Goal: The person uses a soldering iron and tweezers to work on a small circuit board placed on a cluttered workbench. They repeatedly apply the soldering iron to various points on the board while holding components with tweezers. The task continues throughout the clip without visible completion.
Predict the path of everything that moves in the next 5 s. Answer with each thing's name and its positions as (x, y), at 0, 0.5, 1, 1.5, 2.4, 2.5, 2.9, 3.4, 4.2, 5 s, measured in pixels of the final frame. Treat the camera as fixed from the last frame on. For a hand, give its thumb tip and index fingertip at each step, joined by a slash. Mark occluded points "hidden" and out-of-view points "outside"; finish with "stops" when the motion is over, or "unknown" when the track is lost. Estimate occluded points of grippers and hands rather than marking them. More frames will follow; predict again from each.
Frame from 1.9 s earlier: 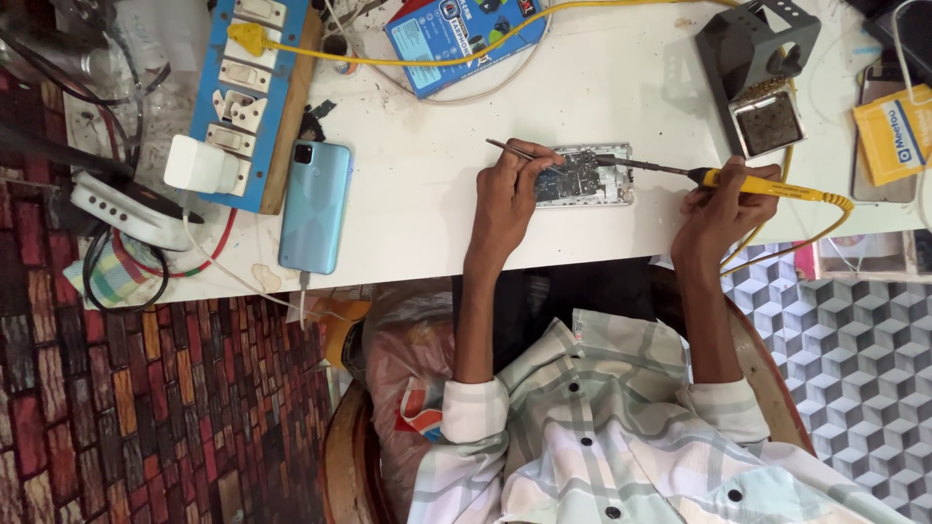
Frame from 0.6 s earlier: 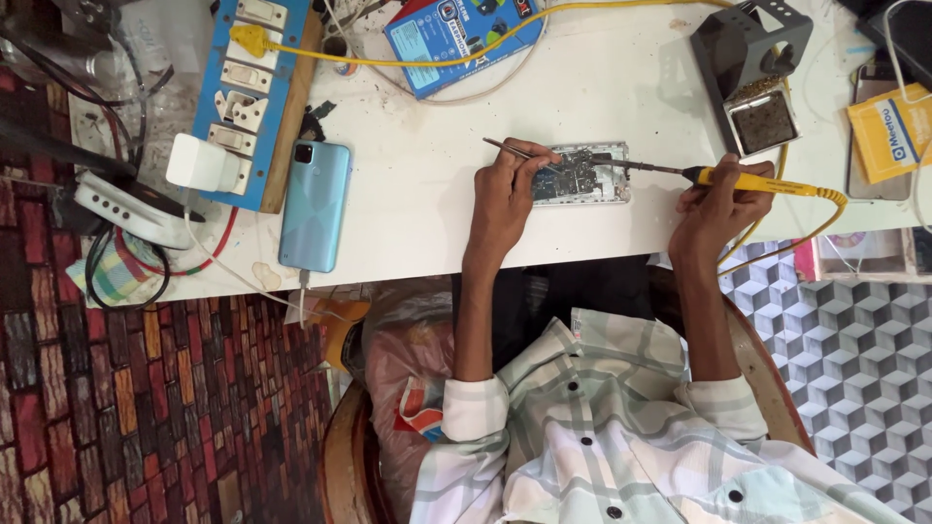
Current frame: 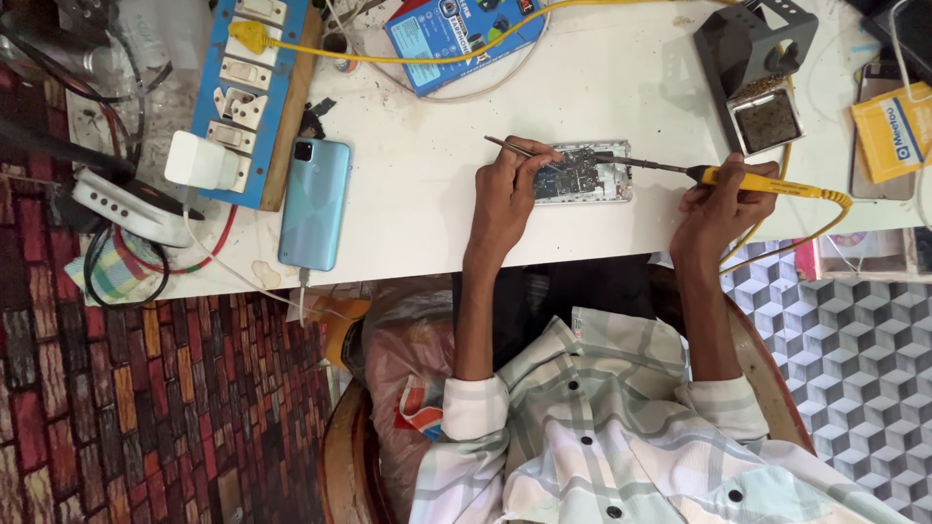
yellow soldering iron: (718, 176) (716, 177) (712, 178) (698, 206) (710, 194) (712, 193) (713, 188) (707, 196) stops
right hand: (740, 153)/(734, 177) (736, 153)/(735, 177) (731, 156)/(731, 174) (700, 183)/(714, 201) (721, 169)/(717, 190) (726, 171)/(726, 189) (728, 162)/(729, 184) (722, 172)/(723, 190) stops

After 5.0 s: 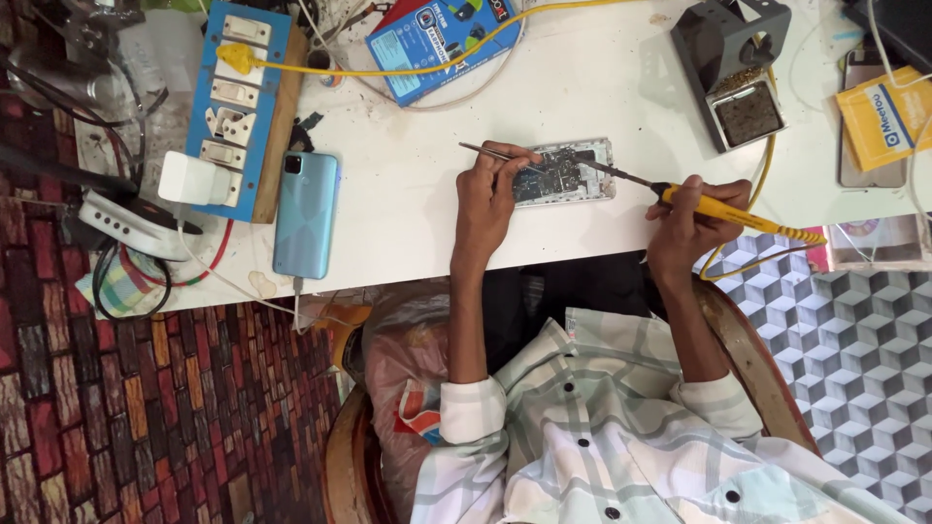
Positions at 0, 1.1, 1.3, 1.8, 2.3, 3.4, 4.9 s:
yellow soldering iron: (686, 199) (693, 197) (690, 195) (687, 195) (692, 198) (698, 194) (699, 183)
right hand: (695, 177)/(702, 193) (703, 176)/(711, 192) (700, 173)/(706, 190) (695, 171)/(703, 188) (701, 174)/(710, 191) (707, 170)/(713, 187) (713, 158)/(712, 179)

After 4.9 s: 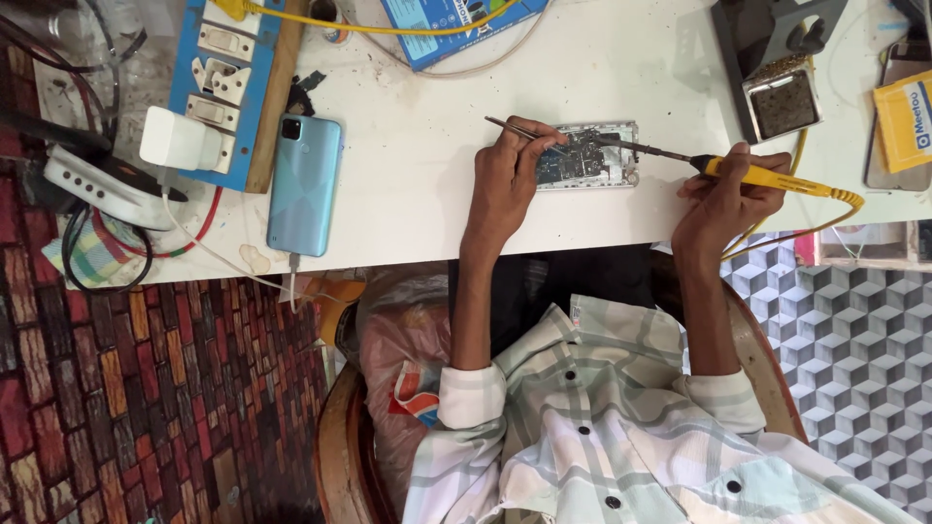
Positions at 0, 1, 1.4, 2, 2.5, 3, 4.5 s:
metal tweezers: (523, 134) (521, 131) (520, 129) (520, 131) (519, 130) (519, 131) (553, 113)
left hand: (541, 137)/(550, 134) (540, 136)/(551, 133) (542, 134)/(552, 132) (538, 130)/(551, 128) (540, 132)/(550, 130) (538, 132)/(548, 132) (574, 115)/(580, 118)

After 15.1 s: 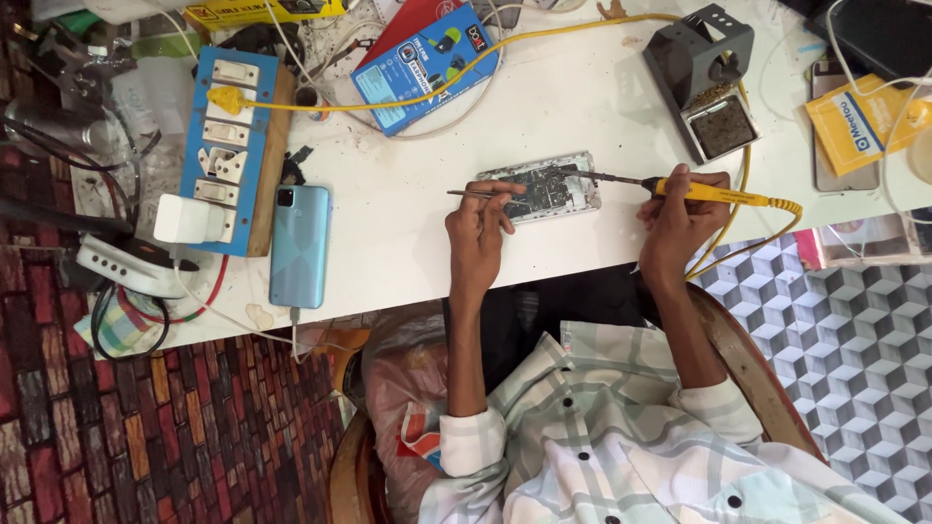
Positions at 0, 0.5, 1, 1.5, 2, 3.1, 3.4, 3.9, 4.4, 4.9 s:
metal tweezers: (486, 195) (485, 196) (487, 197) (490, 198) (490, 199) (457, 203) (459, 137) (485, 120) (489, 134) (491, 140)
opened phone with exposed circuit board: (543, 188) (543, 188) (543, 188) (543, 188) (543, 188) (534, 207) (535, 181) (543, 179) (542, 180) (537, 187)
left hand: (499, 194)/(511, 192) (497, 193)/(509, 195) (501, 196)/(512, 195) (502, 195)/(514, 196) (502, 196)/(514, 196) (460, 194)/(469, 186) (458, 128)/(472, 118) (480, 102)/(497, 98) (475, 117)/(493, 110) (472, 122)/(489, 115)
right hand: (683, 164)/(683, 185) (689, 170)/(691, 188) (690, 165)/(689, 185) (688, 165)/(687, 183) (689, 165)/(689, 184) (705, 170)/(703, 193) (700, 170)/(701, 193) (680, 169)/(680, 190) (678, 165)/(680, 185) (669, 167)/(671, 187)

